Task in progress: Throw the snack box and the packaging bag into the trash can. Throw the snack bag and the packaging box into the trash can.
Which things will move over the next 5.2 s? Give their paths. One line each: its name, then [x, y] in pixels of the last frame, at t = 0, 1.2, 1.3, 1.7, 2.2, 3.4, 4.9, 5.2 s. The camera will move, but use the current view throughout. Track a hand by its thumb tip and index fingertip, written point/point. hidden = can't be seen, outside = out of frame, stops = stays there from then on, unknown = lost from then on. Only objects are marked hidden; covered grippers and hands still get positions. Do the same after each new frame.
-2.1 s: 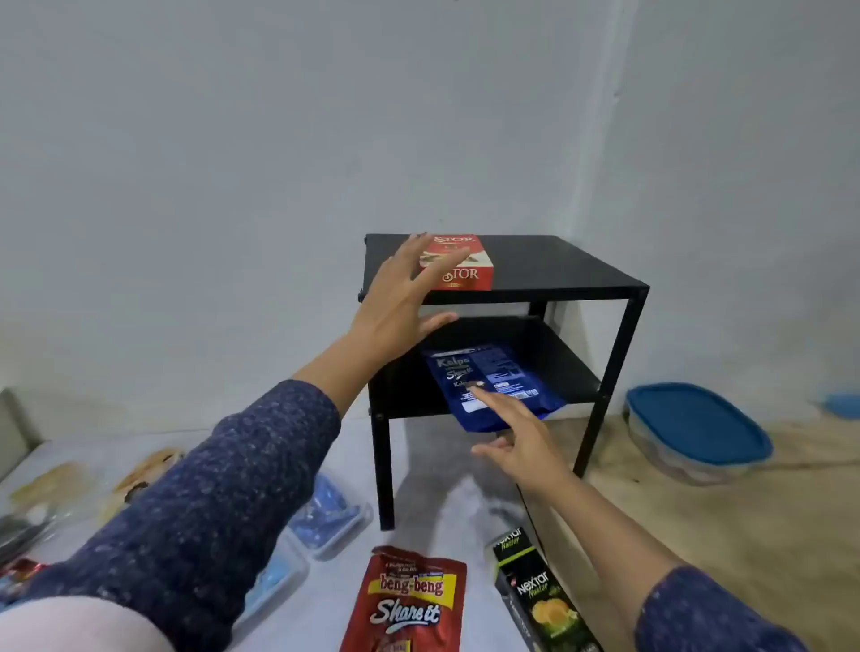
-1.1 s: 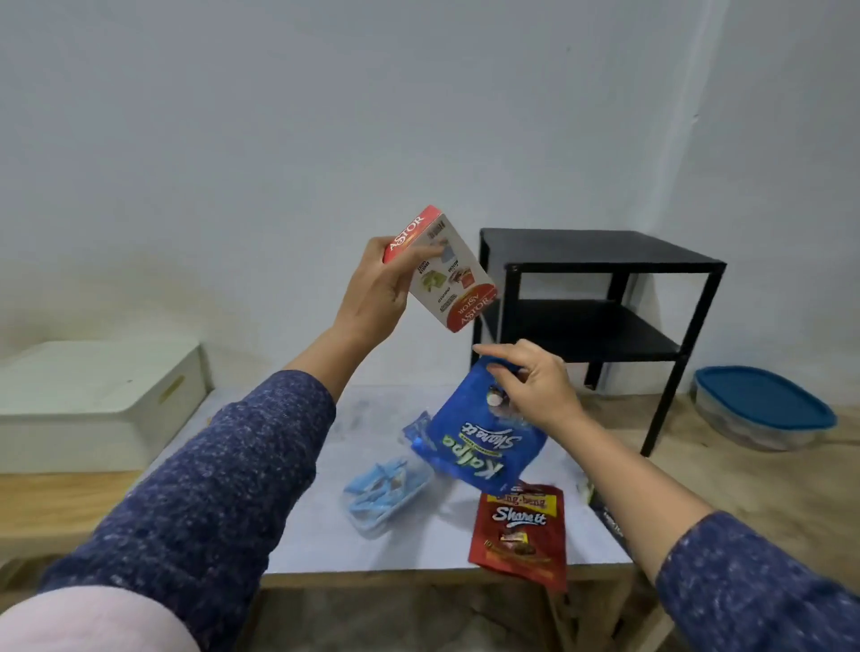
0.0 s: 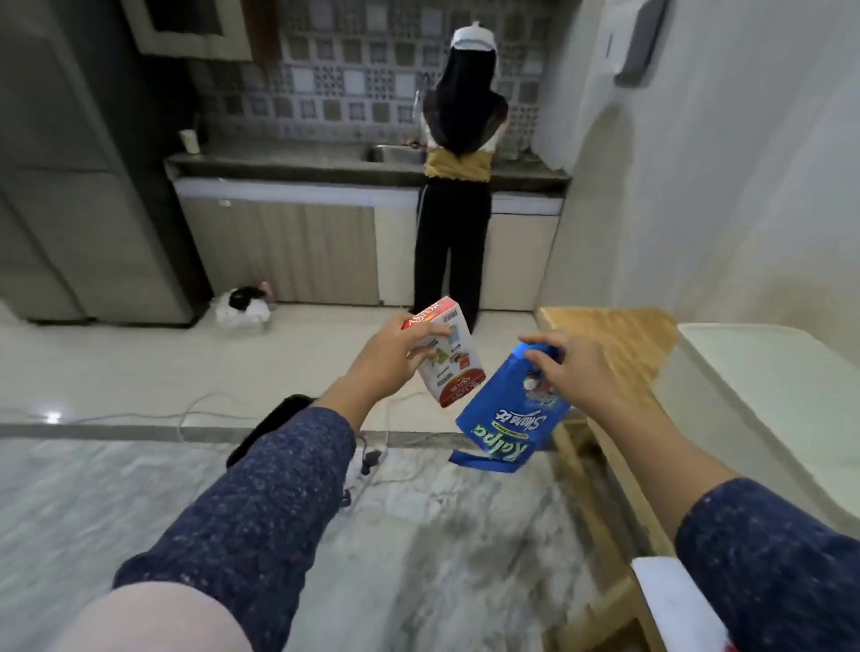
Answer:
red and white Astor snack box: [446, 352] [255, 429] [262, 437] [269, 400] [269, 400] hidden hidden hidden
blue Kalpa packaging bag: [511, 410] [276, 412] [274, 421] [277, 378] hidden hidden hidden hidden
left hand: [430, 352]/[448, 335] [257, 445]/[259, 436] [262, 447]/[254, 439] [250, 339]/[238, 339] [295, 189]/[285, 186] [793, 391]/[816, 371] unknown
right hand: [528, 354]/[518, 342] [276, 425]/[270, 418] [283, 427]/[281, 417] [286, 331]/[290, 325] [342, 201]/[355, 197] outside unknown

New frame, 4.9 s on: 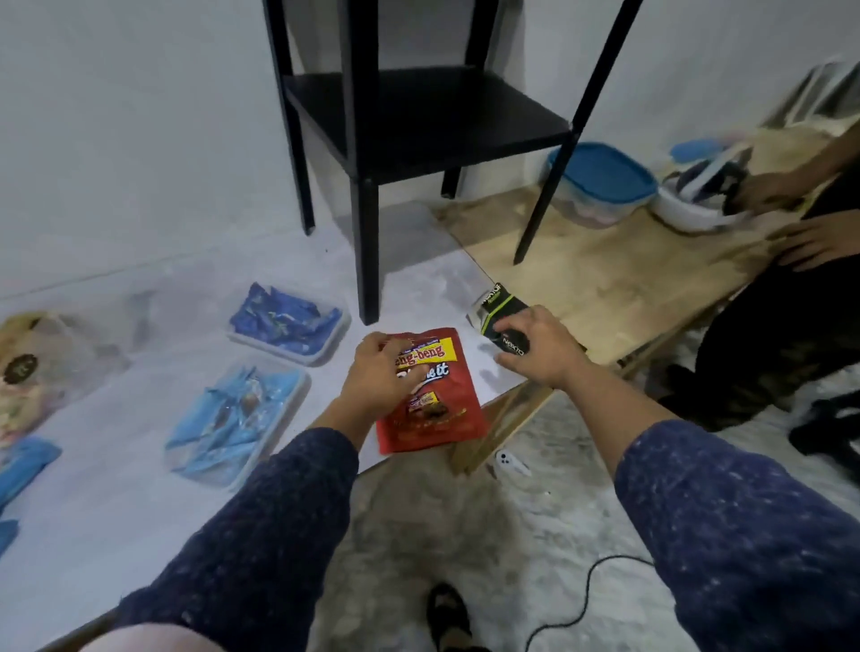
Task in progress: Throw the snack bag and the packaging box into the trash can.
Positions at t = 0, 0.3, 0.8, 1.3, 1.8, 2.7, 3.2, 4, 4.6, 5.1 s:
red Beng-Beng snack bag: [430, 390] [428, 387] [430, 386] [418, 382] [291, 408] hidden hidden hidden hidden hidden
black and green Nextar box: [511, 327] [516, 335] [511, 341] [501, 352] [431, 374] hidden hidden hidden hidden hidden
left hand: [426, 367]/[405, 343] [436, 380]/[407, 349] [434, 385]/[410, 347] [420, 385]/[399, 351] [290, 380]/[268, 329] unknown
right hand: [496, 360]/[496, 331] [494, 353]/[485, 328] [490, 352]/[475, 331] [478, 357]/[465, 337] [385, 385]/[367, 353] unknown

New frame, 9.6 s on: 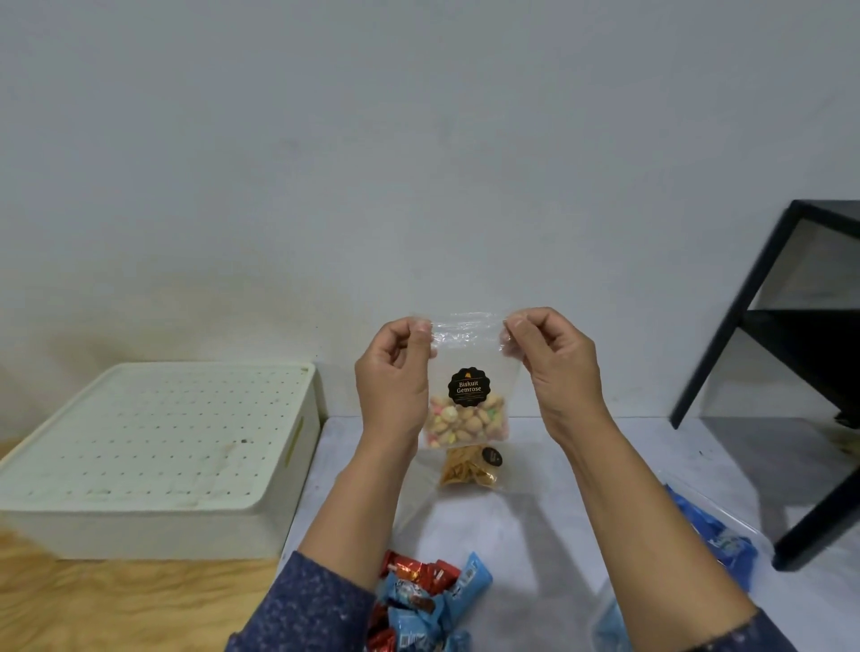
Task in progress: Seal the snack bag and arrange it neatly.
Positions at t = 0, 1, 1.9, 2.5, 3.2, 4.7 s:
clear zip bag of pastel round snacks: [466, 390] [458, 396] [458, 396] [432, 408] [518, 426] [564, 423]
left hand: [423, 319]/[431, 326] [456, 329]/[442, 323] [448, 329]/[442, 317] [425, 342]/[415, 322] [505, 406]/[515, 385] [489, 465]/[495, 443]
right hand: [509, 320]/[505, 327] [471, 333]/[470, 335] [458, 340]/[461, 336] [447, 350]/[449, 312] [533, 400]/[527, 384] [529, 463]/[532, 449]

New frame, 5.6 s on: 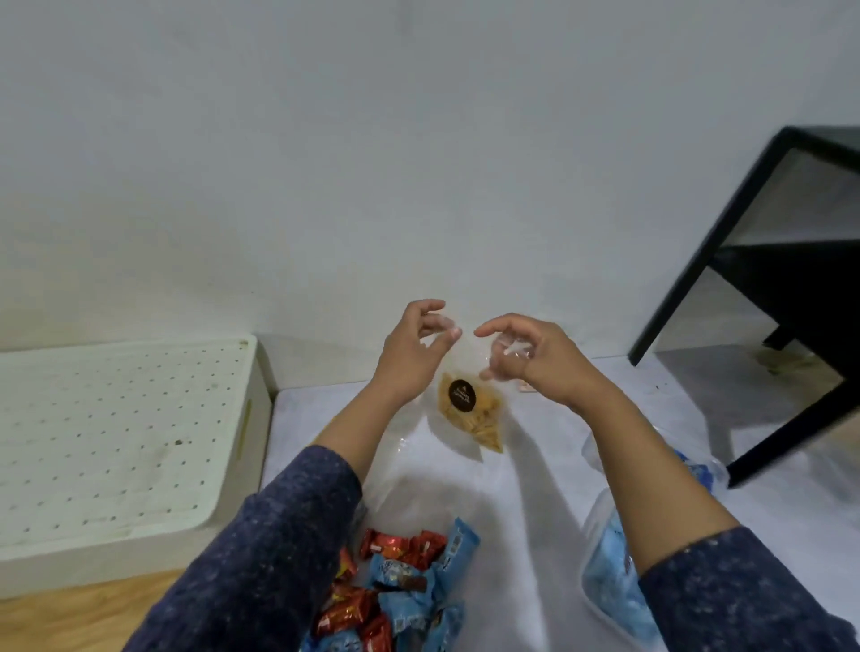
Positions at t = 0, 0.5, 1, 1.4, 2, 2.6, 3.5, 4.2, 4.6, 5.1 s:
clear zip bag of orange stick snacks: [469, 397] [495, 362] [512, 372] [507, 395] [495, 413] [481, 419] [428, 401] [478, 370] [484, 361] [481, 374]
left hand: [458, 328]/[445, 307] [437, 294]/[444, 288] [446, 307]/[458, 309] [453, 301]/[458, 297] [482, 306]/[450, 280] [459, 304]/[444, 284] [417, 318]/[420, 318] [467, 357]/[472, 340] [471, 350]/[474, 330] [443, 366]/[432, 334]
right hand: [495, 359]/[477, 337] [534, 291]/[535, 266] [537, 295]/[542, 302] [518, 304]/[518, 308] [498, 315]/[491, 319] [476, 320]/[471, 314] [447, 345]/[453, 289] [497, 348]/[484, 338] [502, 339]/[487, 328] [499, 354]/[494, 331]

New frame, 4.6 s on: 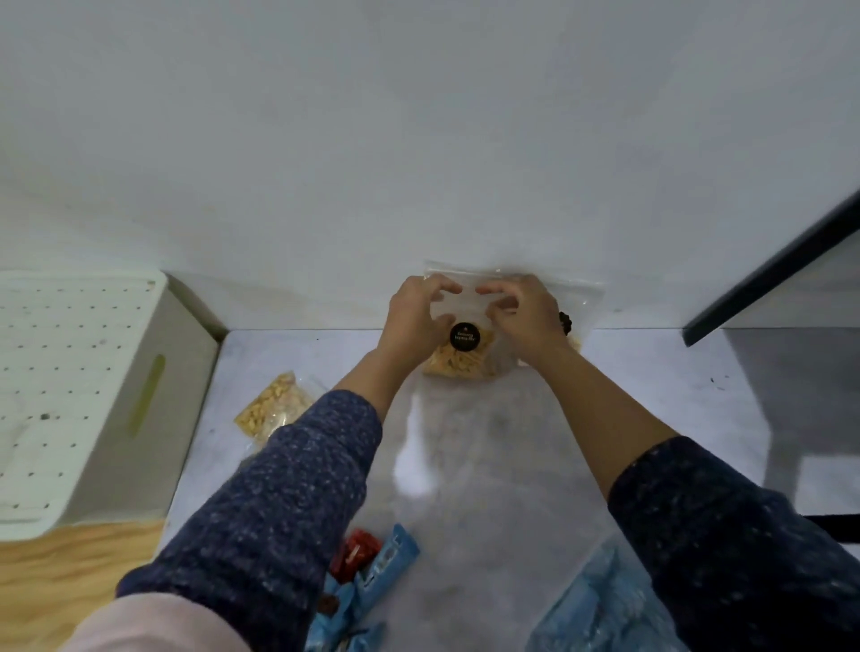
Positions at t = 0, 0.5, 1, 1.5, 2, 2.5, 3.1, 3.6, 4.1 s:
clear zip bag of orange stick snacks: [465, 333] [458, 350] stops
clear zip bag of dark swirl cookies: [229, 500] [229, 500] [229, 500] [248, 500] [152, 501] outside outside outside outside
left hand: [450, 316]/[458, 289] [397, 344]/[390, 295] [278, 471]/[282, 415] [272, 467]/[276, 404] [170, 366]/[141, 326] [33, 347]/[48, 372] [20, 358]/outside [75, 396]/[54, 431] [63, 421]/[39, 431]
right hand: [494, 306]/[475, 288] [475, 338]/[477, 299] [307, 473]/[321, 442] [292, 464]/[292, 441] [271, 412]/[236, 372] [269, 356]/[244, 373] [291, 338]/[259, 413] [242, 373]/[203, 412] [163, 433]/[140, 451]

